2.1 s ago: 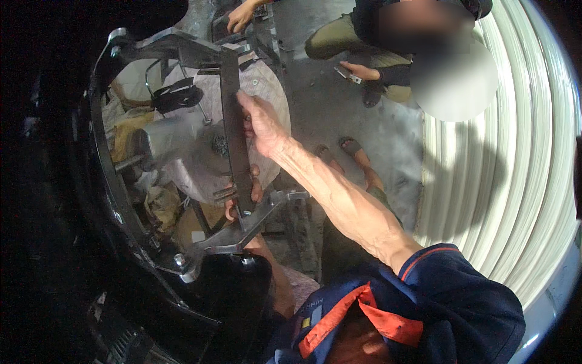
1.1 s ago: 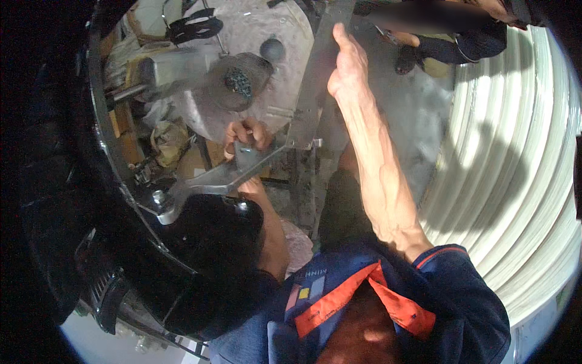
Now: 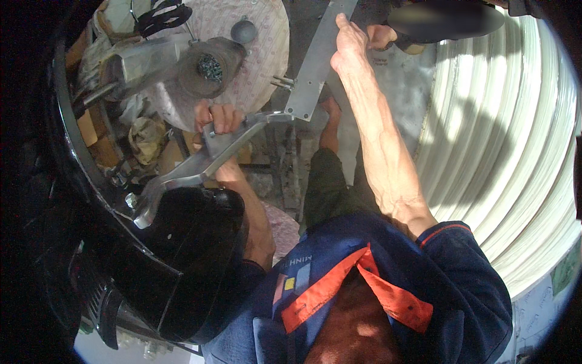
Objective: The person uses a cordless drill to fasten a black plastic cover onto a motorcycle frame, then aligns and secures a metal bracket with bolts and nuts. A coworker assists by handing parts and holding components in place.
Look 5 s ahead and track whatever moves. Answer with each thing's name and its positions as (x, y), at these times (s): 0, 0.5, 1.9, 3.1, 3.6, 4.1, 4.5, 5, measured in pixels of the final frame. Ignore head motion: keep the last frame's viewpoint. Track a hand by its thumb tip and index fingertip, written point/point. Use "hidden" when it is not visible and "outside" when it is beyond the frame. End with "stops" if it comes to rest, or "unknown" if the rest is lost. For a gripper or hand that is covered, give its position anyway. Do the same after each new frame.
flat metal bar with studs: (319, 53) (319, 51) (379, 23) stops
small silver bolt: hidden hidden hidden (150, 338) (129, 292) stops
left hand: (196, 147)/(203, 124) (192, 153)/(194, 135) (183, 151)/(180, 137) (156, 350)/(150, 343) (128, 303)/(122, 297) (125, 296)/(123, 289) (126, 300)/(123, 293) (126, 301)/(123, 294)
right hand: (338, 12)/(345, 21) (341, 9)/(335, 12) (406, 73)/(405, 74) (349, 82)/(355, 62) (341, 77)/(349, 61) (345, 82)/(352, 64) (348, 87)/(357, 67) (344, 90)/(348, 73)

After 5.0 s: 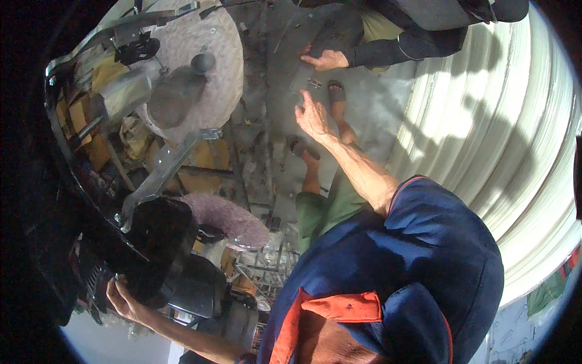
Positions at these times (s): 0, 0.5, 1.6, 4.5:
left hand: (116, 282)/(114, 277) (116, 283)/(114, 279) (116, 286)/(114, 281) (129, 289)/(127, 287)
right hand: (298, 109)/(303, 91) (304, 108)/(311, 92) (302, 110)/(310, 90) (312, 118)/(320, 100)

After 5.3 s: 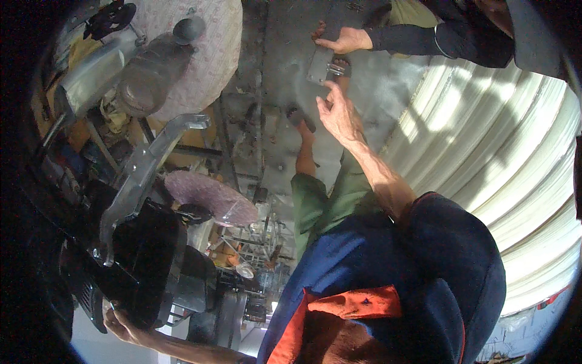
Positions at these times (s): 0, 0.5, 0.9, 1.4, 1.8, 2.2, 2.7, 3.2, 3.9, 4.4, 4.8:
left hand: (113, 309)/(113, 308) (113, 308)/(114, 309) (119, 314)/(113, 309) (125, 324)/(118, 316) (111, 302)/(108, 297) (94, 280)/(92, 277) (107, 322)/(106, 316) (127, 321)/(121, 316) (131, 336)/(128, 337) outside outside
right hand: (320, 100)/(328, 82) (305, 100)/(312, 79) (337, 151)/(342, 145) (351, 191)/(356, 185) (322, 205)/(328, 197) (313, 218)/(319, 216) (328, 126)/(328, 121) (196, 7)/(198, 3) (310, 54)/(308, 44) (460, 144)/(464, 136) (432, 160)/(435, 153)

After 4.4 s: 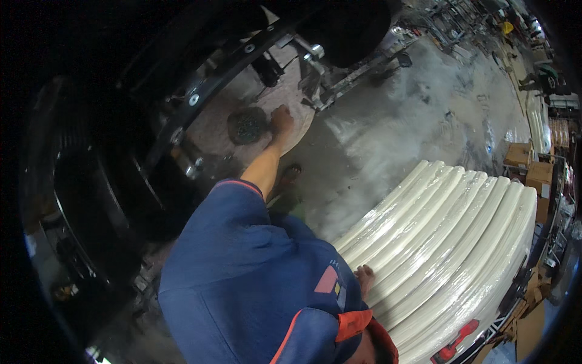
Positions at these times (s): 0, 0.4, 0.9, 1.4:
left hand: (287, 114)/(287, 113) (287, 108)/(287, 105) (290, 122)/(286, 122) (291, 200)/(288, 196)
right hand: (359, 267)/(362, 265) (340, 269)/(342, 269) (429, 319)/(435, 317) (459, 340)/(460, 342)

